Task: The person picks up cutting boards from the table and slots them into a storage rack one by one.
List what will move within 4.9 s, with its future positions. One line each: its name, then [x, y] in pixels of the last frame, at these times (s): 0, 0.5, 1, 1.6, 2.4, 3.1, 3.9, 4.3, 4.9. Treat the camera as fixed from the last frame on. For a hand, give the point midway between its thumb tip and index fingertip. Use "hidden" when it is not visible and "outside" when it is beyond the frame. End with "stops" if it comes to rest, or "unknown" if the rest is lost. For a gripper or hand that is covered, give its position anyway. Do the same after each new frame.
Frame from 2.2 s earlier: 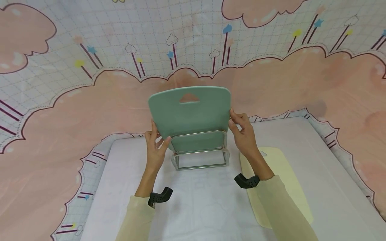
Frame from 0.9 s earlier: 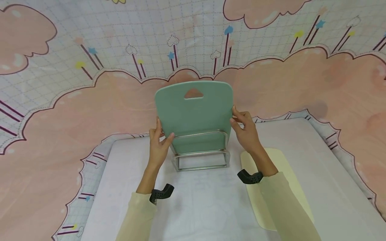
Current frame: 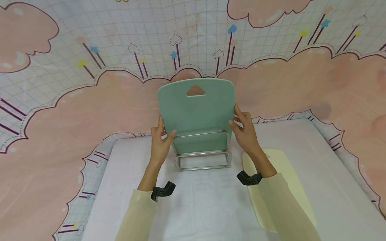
left hand: [163, 123] [164, 123] [163, 124] [164, 127] [164, 143] [164, 159] [206, 172] [224, 176] [237, 177]
right hand: [229, 113] [228, 113] [228, 114] [228, 118] [236, 131] [259, 150] [279, 168] [289, 174] [295, 176]

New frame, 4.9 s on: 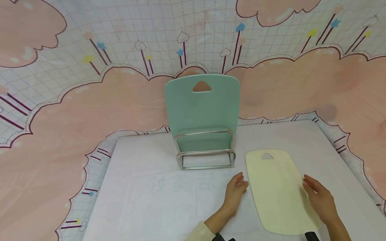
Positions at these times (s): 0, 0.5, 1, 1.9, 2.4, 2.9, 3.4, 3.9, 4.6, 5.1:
pale yellow cutting board: [281, 190] [281, 190] [280, 190] [280, 186] [281, 183] [283, 179] [282, 174] [282, 165] [281, 159] [282, 155]
left hand: [241, 177] [245, 175] [243, 175] [255, 172] [256, 167] [256, 165] [253, 162] [254, 158] [253, 154] [252, 151]
right hand: [300, 178] [299, 176] [298, 173] [301, 168] [299, 164] [303, 159] [302, 153] [304, 149] [307, 147] [310, 147]

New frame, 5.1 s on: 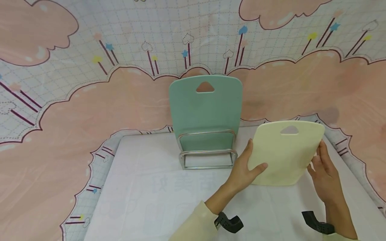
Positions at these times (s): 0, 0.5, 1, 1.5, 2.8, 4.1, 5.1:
pale yellow cutting board: [284, 155] [284, 152] [281, 148] [280, 146] [277, 138] [258, 134] [246, 134]
left hand: [255, 151] [253, 149] [249, 146] [248, 146] [241, 138] [225, 134] [214, 133]
right hand: [311, 148] [311, 148] [305, 146] [304, 148] [299, 145] [281, 141] [268, 141]

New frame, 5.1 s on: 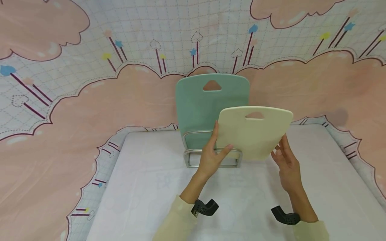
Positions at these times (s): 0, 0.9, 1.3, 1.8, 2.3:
pale yellow cutting board: [252, 135] [238, 134] [231, 135] [224, 136] [218, 141]
left hand: [220, 133] [208, 133] [200, 134] [193, 136] [188, 138]
right hand: [275, 143] [262, 142] [256, 142] [249, 142] [242, 144]

